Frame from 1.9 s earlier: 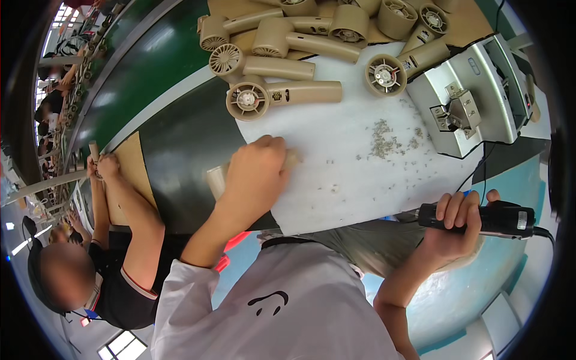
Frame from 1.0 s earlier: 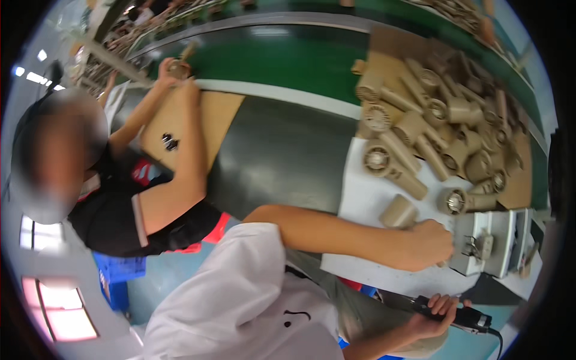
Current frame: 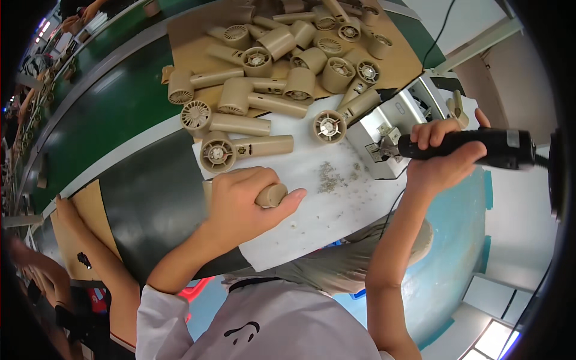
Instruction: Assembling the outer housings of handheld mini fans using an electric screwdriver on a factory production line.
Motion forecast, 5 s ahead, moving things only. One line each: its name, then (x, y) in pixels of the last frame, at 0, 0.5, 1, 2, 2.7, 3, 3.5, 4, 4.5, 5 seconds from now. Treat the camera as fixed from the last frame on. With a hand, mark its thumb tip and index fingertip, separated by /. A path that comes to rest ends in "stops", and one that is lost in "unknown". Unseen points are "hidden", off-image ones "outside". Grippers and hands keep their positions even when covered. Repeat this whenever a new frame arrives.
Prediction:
black electric screwdriver: (466, 147) (448, 148) (446, 142) (401, 221) (440, 130) (418, 221) (386, 217) (446, 171) (436, 127) (406, 212)
beige handheld mini fan: (248, 194) (237, 183) (238, 203) (265, 207) (261, 204) (253, 204) (245, 205) (257, 207) (258, 202) (250, 205)
left hand: (297, 195)/(269, 198) (300, 196)/(273, 190) (293, 205)/(267, 208) (307, 220)/(314, 213) (307, 220)/(280, 220) (309, 215)/(280, 220) (307, 214)/(280, 217) (314, 216)/(283, 221) (308, 191)/(287, 215) (302, 185)/(286, 215)
right hand: (491, 155)/(474, 108) (420, 121)/(463, 110) (429, 117)/(449, 110) (409, 215)/(442, 173) (419, 111)/(437, 104) (443, 211)/(453, 182) (405, 210)/(421, 185) (435, 139)/(468, 135) (415, 112)/(437, 105) (413, 203)/(445, 169)

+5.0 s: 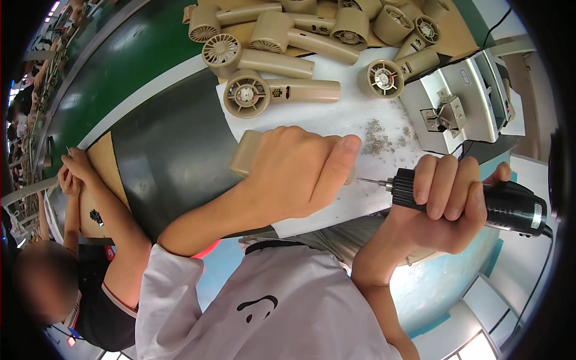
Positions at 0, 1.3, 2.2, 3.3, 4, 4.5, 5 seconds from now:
black electric screwdriver: (468, 200) (482, 166) (494, 146) (460, 204) (449, 206) (505, 111) (470, 195)
beige handheld mini fan: (290, 164) (168, 121) (72, 162) stops
beige handheld mini fan: (275, 93) (275, 93) (268, 128) (288, 161) (287, 160) (287, 153) (283, 156)
left hand: (354, 143)/(326, 178) (226, 65)/(212, 71) (328, 128)/(306, 117) (340, 172)/(314, 179) (341, 170)/(316, 177) (353, 159)/(313, 176) (341, 143)/(320, 175)
right hand: (478, 191)/(513, 161) (484, 145)/(504, 131) (478, 116)/(502, 113) (481, 200)/(501, 173) (468, 208)/(496, 178) (489, 80)/(512, 88) (491, 192)/(511, 169)

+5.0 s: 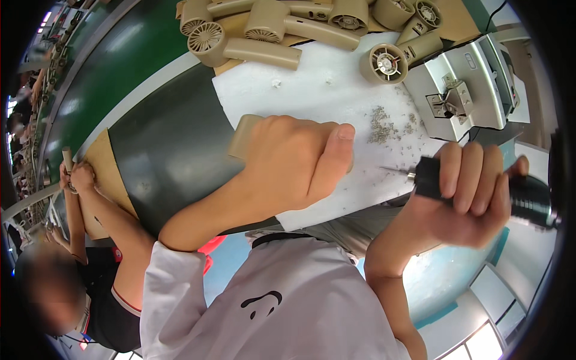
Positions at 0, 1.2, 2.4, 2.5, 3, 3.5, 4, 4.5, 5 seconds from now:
black electric screwdriver: (483, 190) (463, 192) (506, 106) (495, 146) (472, 215) (463, 206) (516, 115) (515, 121) (489, 160)
beige handheld mini fan: (288, 148) (284, 152) (59, 159) stops
beige handheld mini fan: (240, 49) (240, 49) (236, 53) (243, 64) (289, 148) (293, 148) (295, 147) (295, 146) (290, 147)
left hand: (349, 134)/(327, 168) (350, 137)/(324, 166) (250, 76)/(273, 57) (273, 94)/(291, 70) (350, 164)/(322, 167) (353, 168)/(329, 166) (367, 168)/(324, 169) (366, 157)/(328, 171) (361, 143)/(328, 170)
right hand: (504, 187)/(525, 163) (478, 188)/(508, 161) (488, 78)/(507, 78) (487, 121)/(508, 111) (492, 217)/(525, 187) (474, 201)/(510, 174) (497, 82)/(526, 89) (498, 82)/(525, 87) (503, 149)/(519, 136)

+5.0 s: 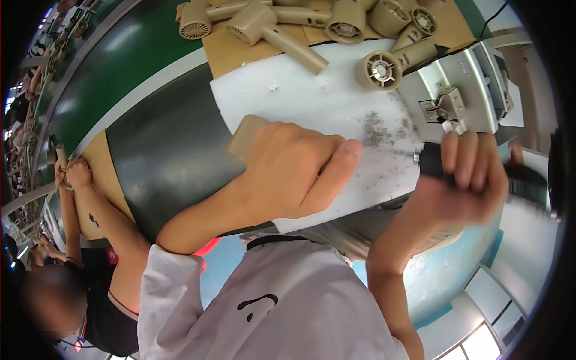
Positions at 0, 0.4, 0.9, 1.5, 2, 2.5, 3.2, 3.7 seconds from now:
black electric screwdriver: (484, 172) (462, 220) (465, 226) (508, 115) (479, 201) (465, 211) (462, 211) (459, 213)
right hand: (499, 161)/(515, 148) (472, 214)/(507, 187) (484, 226)/(512, 202) (489, 78)/(512, 81) (509, 195)/(528, 170) (475, 206)/(509, 174) (476, 209)/(507, 181) (468, 211)/(503, 184)

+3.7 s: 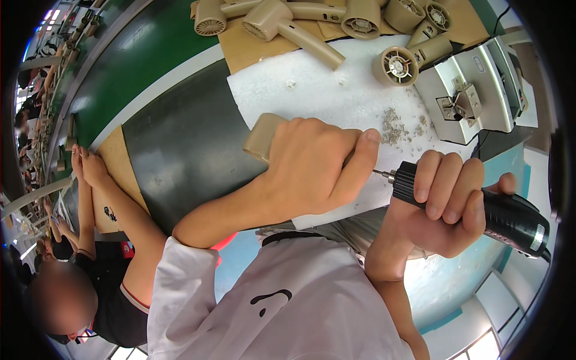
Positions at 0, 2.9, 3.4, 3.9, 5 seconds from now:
black electric screwdriver: (470, 204) hidden hidden hidden (546, 240)
beige handheld mini fan: (301, 150) (80, 163) stops
beige handheld mini fan: (230, 11) (230, 11) (230, 11) (230, 11) (219, 15)
beige handheld mini fan: (290, 30) (277, 58) (274, 54) stops
left hand: (370, 142)/(343, 167) (314, 50)/(299, 38) (324, 30)/(313, 3) outside (250, 14)/(237, 4)

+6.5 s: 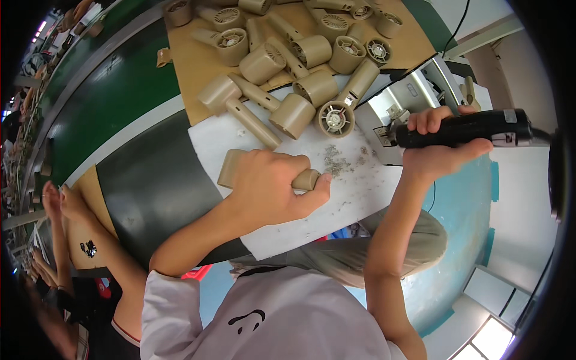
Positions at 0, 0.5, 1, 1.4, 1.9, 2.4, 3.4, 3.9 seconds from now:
black electric screwdriver: (463, 130) (433, 208) (420, 203) (465, 125) (438, 195) (418, 196) (460, 131) (430, 223)
beige handheld mini fan: (268, 174) (270, 183) (271, 182) (274, 177) (266, 177) (261, 177) (77, 187) (77, 187)
beige handheld mini fan: (236, 108) (236, 108) (236, 108) (236, 108) (236, 108) (236, 108) (238, 115) (268, 175)
left hand: (317, 179)/(294, 185) (327, 193)/(298, 190) (323, 194)/(298, 192) (328, 190)/(294, 191) (312, 165)/(296, 190) (312, 158)/(295, 187) (262, 145)/(265, 131) (312, 203)/(297, 192)
right hand: (494, 153)/(458, 104) (484, 233)/(469, 184) (469, 233)/(455, 178) (502, 145)/(463, 91) (484, 224)/(470, 171) (468, 231)/(449, 170) (497, 160)/(463, 96) (483, 238)/(470, 199)

